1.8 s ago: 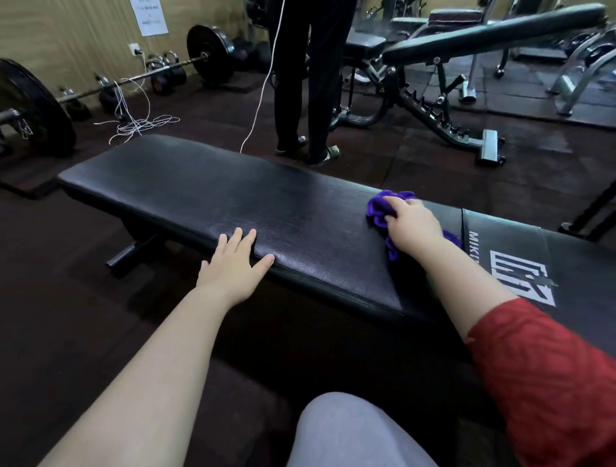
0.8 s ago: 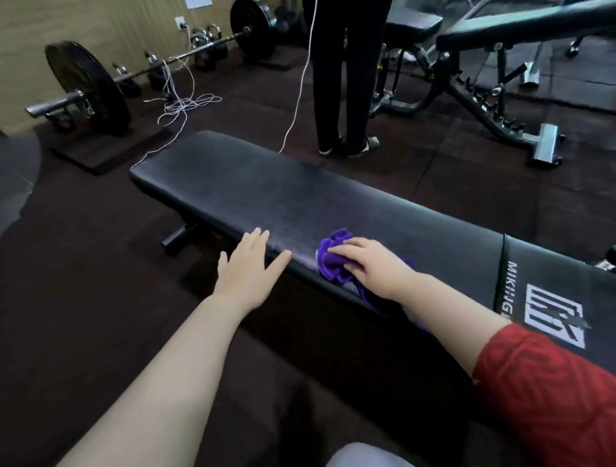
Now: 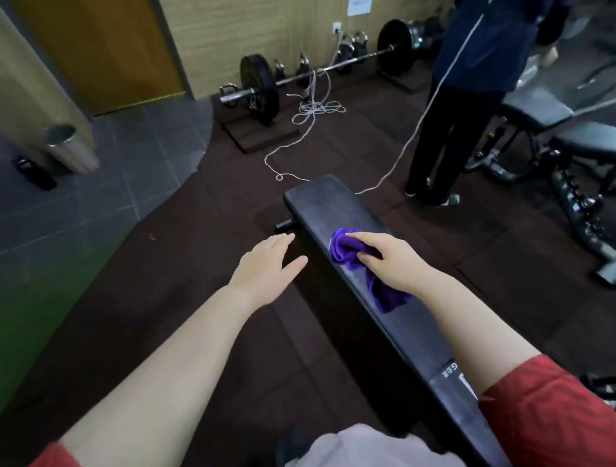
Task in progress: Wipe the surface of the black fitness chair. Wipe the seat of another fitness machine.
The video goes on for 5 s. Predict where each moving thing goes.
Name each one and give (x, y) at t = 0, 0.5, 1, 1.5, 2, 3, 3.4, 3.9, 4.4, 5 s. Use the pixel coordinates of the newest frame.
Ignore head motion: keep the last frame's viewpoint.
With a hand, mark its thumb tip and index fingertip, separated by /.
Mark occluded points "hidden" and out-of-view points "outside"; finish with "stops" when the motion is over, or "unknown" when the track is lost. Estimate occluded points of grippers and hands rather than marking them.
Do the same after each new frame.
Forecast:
purple cleaning cloth: (364, 261) (150, 233) outside outside outside hidden hidden hidden hidden hidden
left hand: (303, 255)/(291, 231) (46, 288)/(33, 267) outside outside outside unknown
right hand: (361, 255)/(346, 235) (140, 229)/(110, 210) outside outside unknown

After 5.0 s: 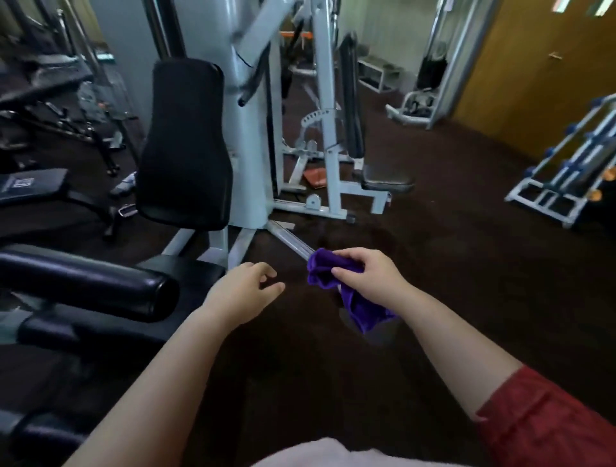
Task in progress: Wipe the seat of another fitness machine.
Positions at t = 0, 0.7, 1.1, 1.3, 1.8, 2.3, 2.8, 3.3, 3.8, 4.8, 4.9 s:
purple cleaning cloth: (346, 284) (265, 177) (247, 179) (227, 185) (193, 189) (193, 195) (200, 247) (174, 304) (173, 308) (164, 315) (170, 319)
left hand: (284, 281)/(277, 273) (217, 203)/(205, 207) (219, 211)/(207, 219) (209, 214)/(198, 220) (185, 209)/(174, 218) (210, 212)/(201, 222) (214, 255)/(207, 265) (185, 318)/(171, 327) (190, 319)/(172, 331) (187, 331)/(169, 349) (186, 330)/(169, 349)
right hand: (333, 270)/(331, 254) (255, 173)/(246, 166) (240, 177)/(226, 175) (221, 184)/(205, 182) (187, 187)/(169, 190) (190, 194)/(173, 200) (197, 246)/(184, 251) (177, 307)/(165, 309) (176, 308)/(162, 310) (169, 317)/(154, 319) (175, 320)/(162, 323)

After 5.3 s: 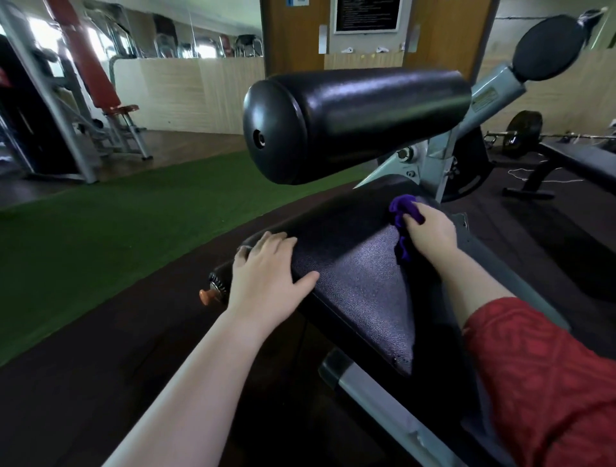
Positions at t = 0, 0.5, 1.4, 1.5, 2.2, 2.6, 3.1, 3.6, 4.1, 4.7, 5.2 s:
purple cleaning cloth: (405, 216) (367, 226) (386, 206) (397, 196) (423, 274) (437, 250) (467, 248) (443, 323) (410, 356) (413, 375) (343, 295)
left hand: (317, 265)/(294, 228) (364, 251)/(330, 210) (371, 256)/(339, 209) (371, 256)/(340, 210) (365, 252)/(336, 210) (363, 249)/(336, 211) (360, 252)/(336, 211) (362, 248)/(335, 213) (359, 275)/(344, 236) (361, 275)/(342, 240) (318, 236)/(301, 218)
right hand: (407, 218)/(404, 211) (368, 232)/(361, 213) (387, 208)/(380, 194) (399, 194)/(394, 188) (426, 283)/(418, 260) (432, 260)/(431, 240) (472, 249)/(477, 237) (446, 332)/(435, 305) (416, 372)/(401, 340) (423, 390)/(404, 360) (344, 302)/(333, 275)

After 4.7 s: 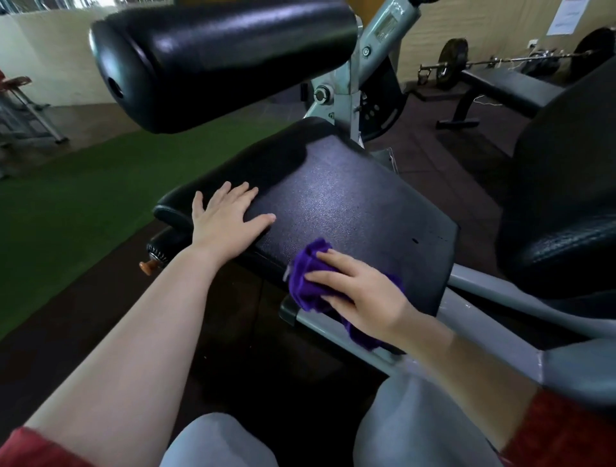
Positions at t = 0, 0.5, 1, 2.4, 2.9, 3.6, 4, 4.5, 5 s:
purple cleaning cloth: (319, 283) (255, 232) (259, 238) (414, 208) (409, 234) (387, 250) (388, 207) (313, 121) (277, 135)
left hand: (271, 212)/(253, 185) (216, 181)/(206, 169) (206, 205)/(201, 189) (355, 223)/(343, 200) (354, 222)/(343, 201) (329, 212)/(325, 197) (292, 205)/(286, 187) (263, 179)/(256, 163) (244, 177)/(228, 160)
right hand: (326, 293)/(311, 274) (256, 237)/(243, 216) (262, 248)/(247, 228) (415, 208)/(416, 194) (411, 236)/(410, 218) (385, 257)/(380, 231) (387, 208)/(390, 195) (311, 122)/(321, 118) (275, 133)/(272, 124)

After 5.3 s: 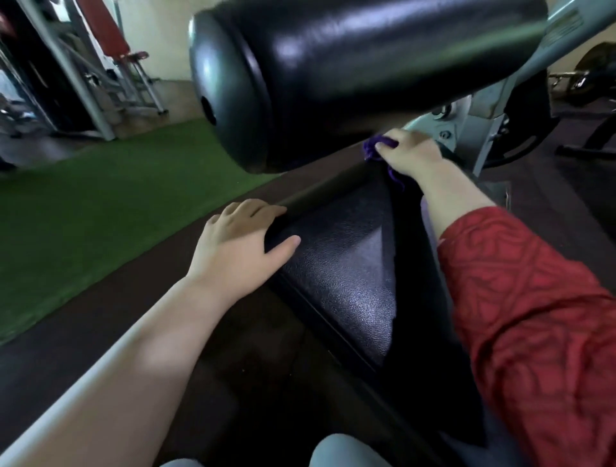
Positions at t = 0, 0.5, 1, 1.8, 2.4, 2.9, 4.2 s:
purple cleaning cloth: (381, 151) (277, 222) (254, 258) (152, 254) hidden hidden hidden
left hand: (294, 235)/(282, 206) (227, 277)/(211, 250) (165, 358)/(148, 308) (33, 299)/(36, 267) unknown
right hand: (377, 144)/(381, 143) (259, 219)/(261, 199) (243, 278)/(236, 237) (151, 264)/(137, 222) unknown

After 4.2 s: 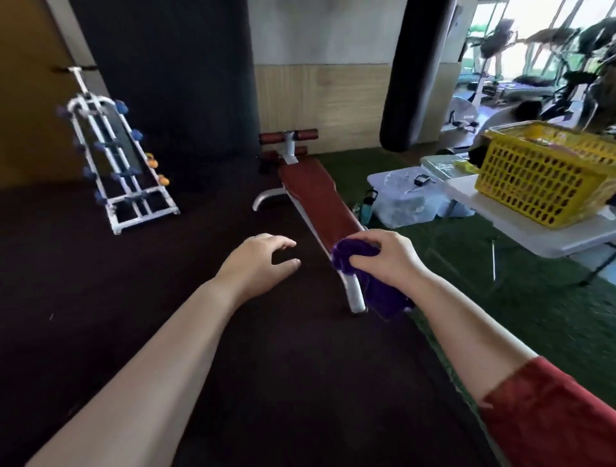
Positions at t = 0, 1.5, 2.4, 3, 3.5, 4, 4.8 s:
purple cleaning cloth: (368, 272) (2, 177) outside outside outside outside outside
left hand: (299, 261)/(296, 243) outside outside outside outside outside outside
right hand: (353, 263)/(344, 241) outside outside outside outside outside outside

